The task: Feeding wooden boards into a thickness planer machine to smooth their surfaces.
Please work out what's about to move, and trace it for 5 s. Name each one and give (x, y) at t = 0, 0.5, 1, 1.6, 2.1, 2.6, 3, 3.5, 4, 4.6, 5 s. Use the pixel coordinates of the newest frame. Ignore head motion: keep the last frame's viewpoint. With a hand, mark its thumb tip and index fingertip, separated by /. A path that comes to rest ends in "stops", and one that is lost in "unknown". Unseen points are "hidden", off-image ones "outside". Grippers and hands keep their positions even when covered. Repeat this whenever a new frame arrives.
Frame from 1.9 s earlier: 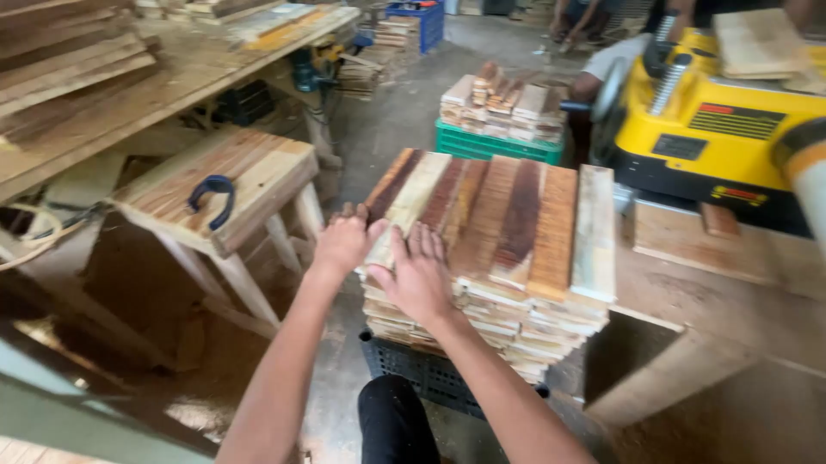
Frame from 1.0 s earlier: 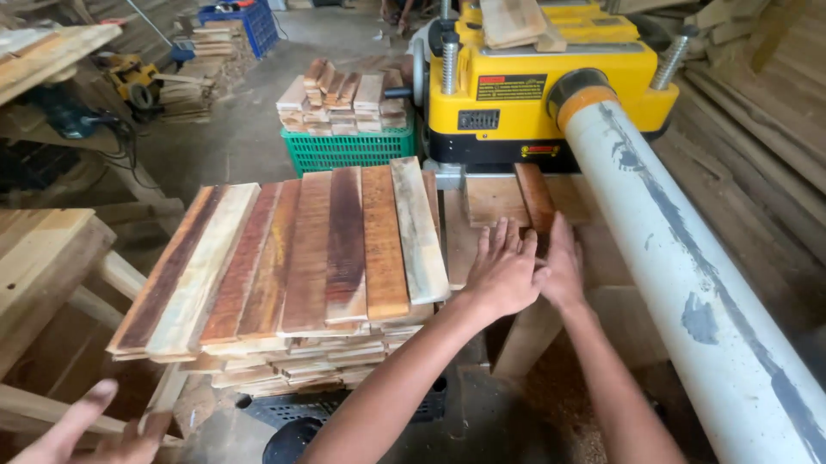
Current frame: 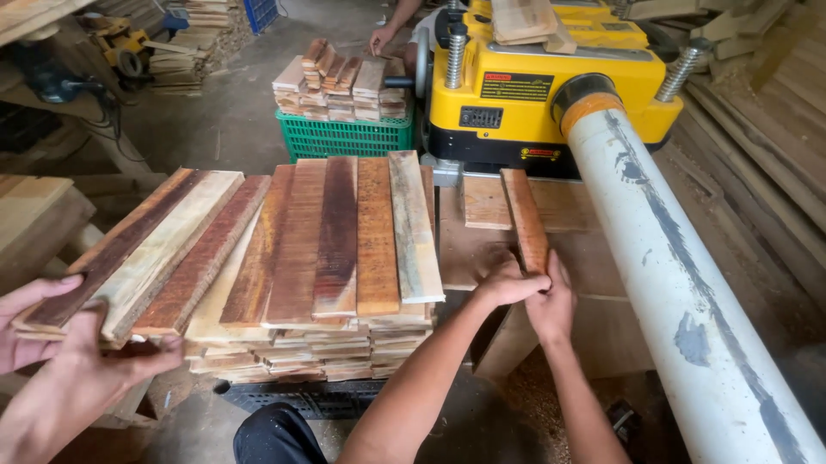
wide reddish-orange board: (525, 222) (432, 202) (195, 246) (195, 233) (183, 257) stops
pale beige board: hidden hidden hidden (524, 194) (524, 194) (524, 194) (529, 199) (515, 241) (407, 205) (200, 239) (240, 242)
left hand: (561, 284)/(514, 254) (448, 241)/(452, 221) (187, 273)/(206, 269) (223, 264)/(226, 257) (528, 276)/(524, 261) (543, 254)/(510, 217) (527, 271)/(514, 211) (508, 271)/(516, 262) (427, 259)/(407, 218) (208, 264)/(201, 230) (221, 272)/(227, 245)
right hand: (530, 281)/(552, 250) (434, 308)/(464, 254) (243, 370)/(235, 304) (344, 292)/(353, 253) (497, 263)/(511, 227) (545, 214)/(580, 211) (518, 238)/(539, 205) (507, 302)/(531, 264) (433, 322)/(434, 265) (237, 350)/(235, 287) (243, 363)/(240, 300)

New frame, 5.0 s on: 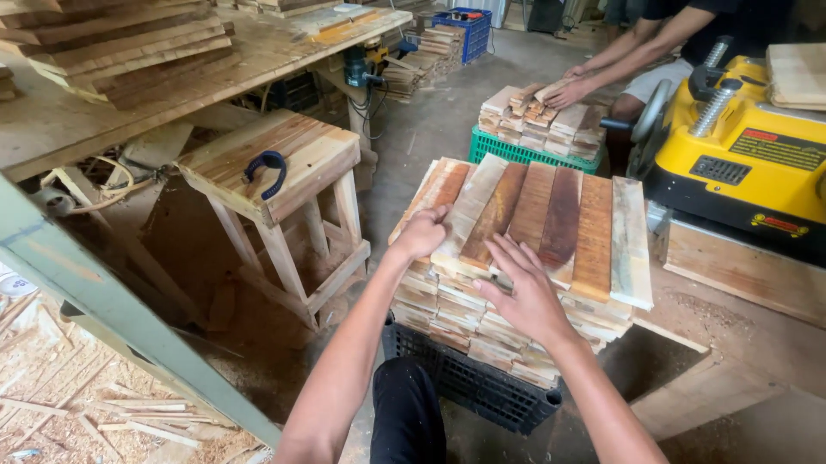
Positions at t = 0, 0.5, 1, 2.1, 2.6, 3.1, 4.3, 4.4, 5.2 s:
narrow red-orange board: hidden hidden hidden (756, 247) (754, 253) (742, 259) (554, 245) (511, 242) (495, 209)
left hand: (448, 226)/(454, 209) (495, 255)/(507, 239) (492, 249)/(506, 238) (764, 294)/(720, 265) (776, 290)/(736, 246) (744, 297)/(733, 270) (578, 298)/(539, 251) (520, 281)/(496, 239) (487, 236)/(503, 227)
right hand: (474, 286)/(486, 242) (598, 318)/(624, 286) (701, 384)/(741, 374) (753, 291)/(797, 280) (765, 290)/(784, 242) (724, 307)/(744, 264) (558, 332)/(579, 270) (500, 326)/(527, 261) (609, 325)/(633, 285)

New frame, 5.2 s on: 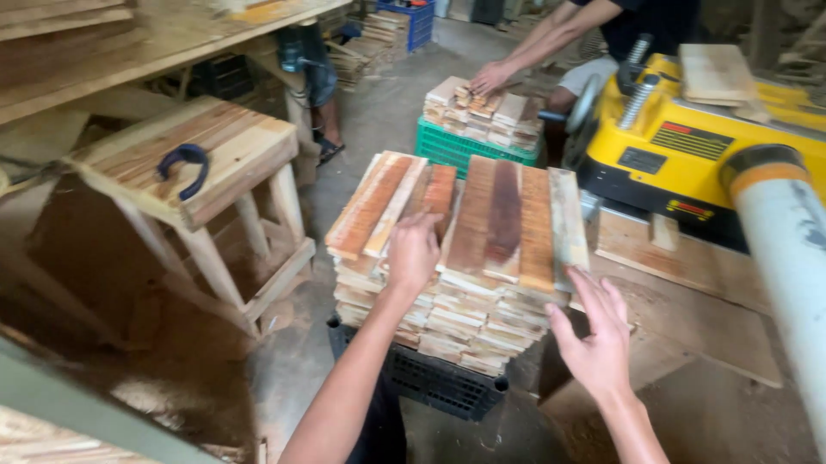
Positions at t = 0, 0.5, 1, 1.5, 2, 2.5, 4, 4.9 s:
narrow cream board: (665, 232) (665, 232) (671, 235) (665, 238) (660, 247) (652, 284) (421, 196) (415, 201)
left hand: (429, 228)/(445, 218) (673, 325)/(678, 302) (686, 266)/(649, 236) (667, 272)/(655, 246) (656, 299)/(649, 268) (653, 353)/(654, 321) (406, 248)/(415, 225) (658, 341)/(648, 310)
right hand: (548, 310)/(568, 271) (665, 312)/(696, 296) (672, 272)/(695, 246) (660, 278)/(663, 238) (646, 304)/(652, 265) (625, 347)/(655, 313) (411, 268)/(407, 234) (668, 312)/(687, 303)

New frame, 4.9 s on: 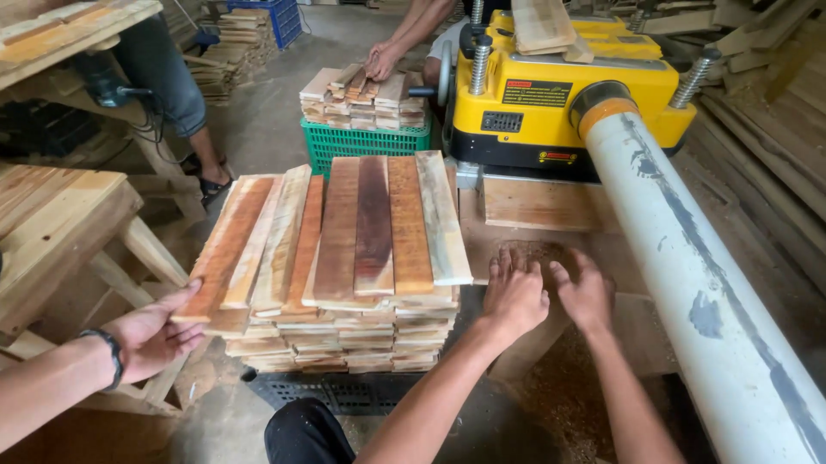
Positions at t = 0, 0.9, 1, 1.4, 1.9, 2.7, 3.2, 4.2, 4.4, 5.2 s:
orange-brown board: hidden hidden hidden hidden (544, 176) (546, 187) (547, 195) (541, 233) (509, 177) (320, 221)
left hand: (545, 298)/(533, 269) (548, 195)/(513, 186) (546, 195)/(512, 185) (541, 193)/(520, 180) (546, 192)/(520, 176) (551, 199)/(533, 186) (547, 216)/(532, 202) (551, 300)/(543, 264) (504, 267)/(494, 214) (310, 275)/(313, 250)
right hand: (553, 264)/(568, 249) (534, 204)/(573, 173) (536, 202)/(571, 171) (540, 200)/(570, 174) (545, 195)/(570, 172) (547, 204)/(555, 186) (535, 222)/(558, 201) (542, 301)/(553, 276) (491, 272)/(509, 238) (300, 318)/(310, 297)

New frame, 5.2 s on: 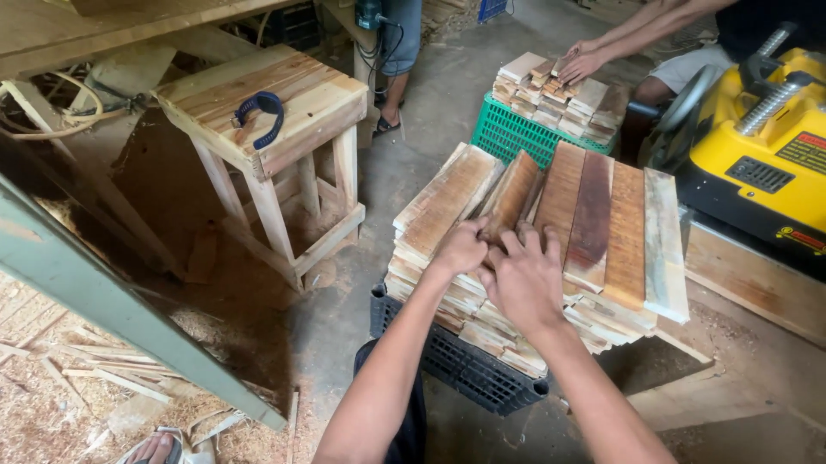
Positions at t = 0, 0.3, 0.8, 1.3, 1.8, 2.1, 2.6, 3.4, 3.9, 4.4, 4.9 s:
orange-brown board: (511, 197) (513, 201) (504, 215) stops
salmon-brown board: hidden hidden hidden hidden (775, 252) (774, 257) (769, 263) (756, 304) (719, 226) (504, 199) (520, 205)
left hand: (484, 240)/(493, 219) (488, 240)/(503, 228) (750, 348)/(781, 334) (720, 317)/(707, 287) (727, 285)/(720, 254) (787, 269)/(749, 244) (771, 279)/(765, 260) (750, 353)/(750, 340) (692, 293)/(690, 254) (469, 242)/(479, 219) (515, 245)/(528, 236)
right hand: (479, 273)/(493, 259) (473, 276)/(488, 252) (746, 329)/(764, 307) (738, 308)/(790, 310) (737, 262)/(825, 266) (786, 266)/(816, 259) (748, 287)/(774, 266) (744, 361)/(766, 341) (683, 334)/(721, 277) (601, 302)/(633, 263) (588, 307)/(626, 264)

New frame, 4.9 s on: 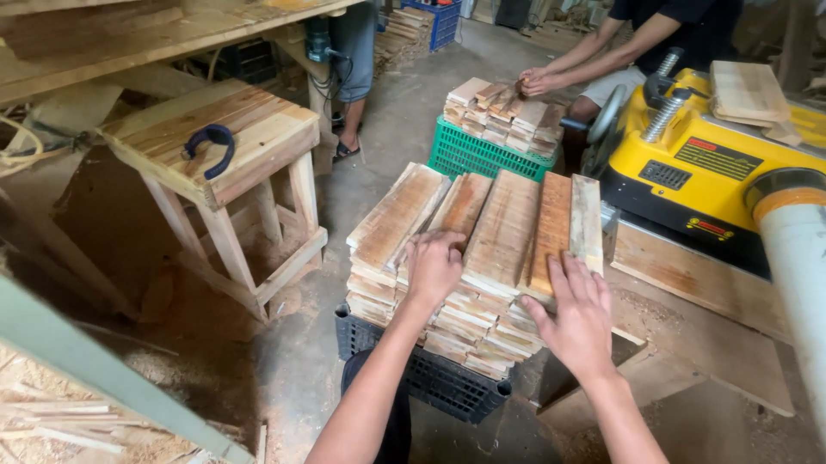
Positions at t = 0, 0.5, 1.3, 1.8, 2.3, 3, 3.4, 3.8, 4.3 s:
salmon-brown board: (460, 213) (445, 221) stops
tan yellowish board: hidden hidden hidden (683, 242) (679, 248) (666, 272) (646, 333) (631, 233) (469, 206)
left hand: (456, 249)/(467, 240) (636, 314)/(646, 299) (677, 293)/(651, 265) (707, 266)/(661, 231) (685, 269)/(671, 248) (655, 325)/(647, 292) (634, 405)/(618, 350) (623, 328)/(593, 266) (478, 267)/(453, 229)
right hand: (519, 300)/(549, 258) (595, 316)/(606, 304) (737, 268)/(733, 277) (681, 281)/(723, 249) (676, 269)/(692, 242) (640, 319)/(674, 293) (606, 404)/(659, 374) (587, 347)/(647, 292) (452, 309)/(479, 258)

